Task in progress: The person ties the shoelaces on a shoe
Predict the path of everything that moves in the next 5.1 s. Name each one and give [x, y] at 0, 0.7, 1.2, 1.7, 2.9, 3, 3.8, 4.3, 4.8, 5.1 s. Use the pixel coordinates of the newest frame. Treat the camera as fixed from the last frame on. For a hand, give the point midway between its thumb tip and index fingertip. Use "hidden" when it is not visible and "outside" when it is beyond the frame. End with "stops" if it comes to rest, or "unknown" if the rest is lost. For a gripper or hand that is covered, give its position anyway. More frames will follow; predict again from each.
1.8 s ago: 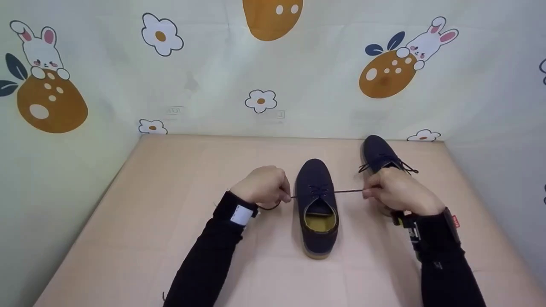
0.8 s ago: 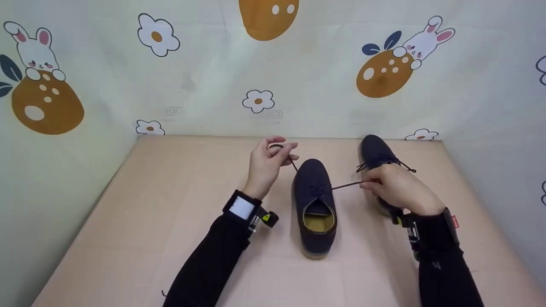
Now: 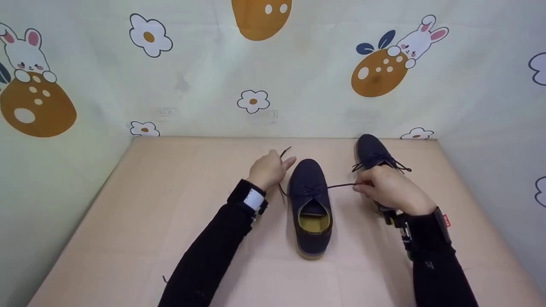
dark navy shoelace: [311, 192] [311, 191] [311, 192] [314, 193] [304, 189] [301, 188] [303, 184] [308, 189] stops
left hand: [284, 162] [293, 199] [294, 203] [300, 183] [298, 188] [298, 186] [290, 189] [284, 207] [268, 198] [280, 183]
right hand: [352, 191] [351, 193] [355, 192] [358, 191] [297, 185] [298, 196] [307, 189] [312, 184] stops

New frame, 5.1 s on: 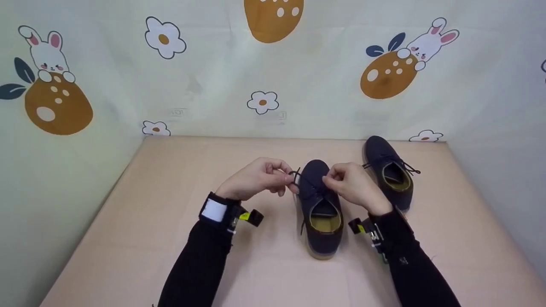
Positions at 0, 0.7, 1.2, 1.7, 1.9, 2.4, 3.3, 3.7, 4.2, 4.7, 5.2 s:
left hand: [289, 183] [288, 161] [295, 176] [303, 194] [300, 188] [307, 188] [305, 196] [309, 189] [311, 185] [315, 198] [315, 189]
right hand: [323, 184] [322, 183] [322, 183] [322, 184] [321, 184] [321, 184] [321, 185] [321, 185] [321, 186] [321, 187] [315, 196]

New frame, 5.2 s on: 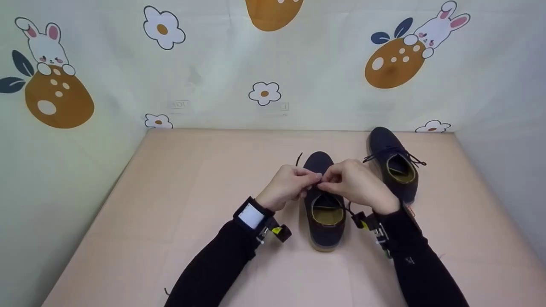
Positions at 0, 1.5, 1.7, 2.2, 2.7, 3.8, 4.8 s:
left hand: [318, 181] [316, 183] [317, 183] [323, 190] [327, 196] [318, 186] [308, 181]
right hand: [317, 189] [320, 183] [324, 185] [334, 187] [328, 180] [324, 182] [336, 181]

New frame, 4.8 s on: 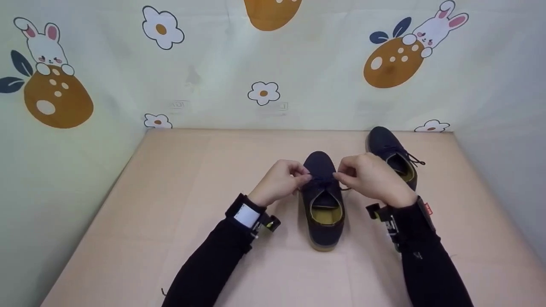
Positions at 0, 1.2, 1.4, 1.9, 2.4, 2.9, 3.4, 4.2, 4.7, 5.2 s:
left hand: [307, 181] [293, 186] [291, 187] [297, 188] [291, 188] [288, 187] [291, 190] [277, 190] [274, 191] [273, 193]
right hand: [334, 181] [353, 188] [355, 192] [347, 190] [358, 195] [359, 194] [355, 190] [360, 201] [358, 203] [358, 206]

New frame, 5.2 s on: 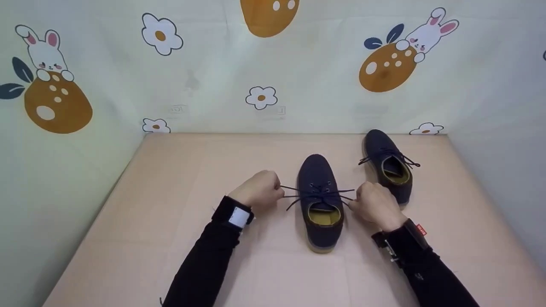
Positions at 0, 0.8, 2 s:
navy shoe with yellow lining: [320, 202] [321, 202] [291, 166]
dark navy shoelace: [321, 194] [321, 189] [292, 154]
left hand: [271, 196] [304, 214] [276, 173]
right hand: [356, 208] [339, 209] [299, 174]

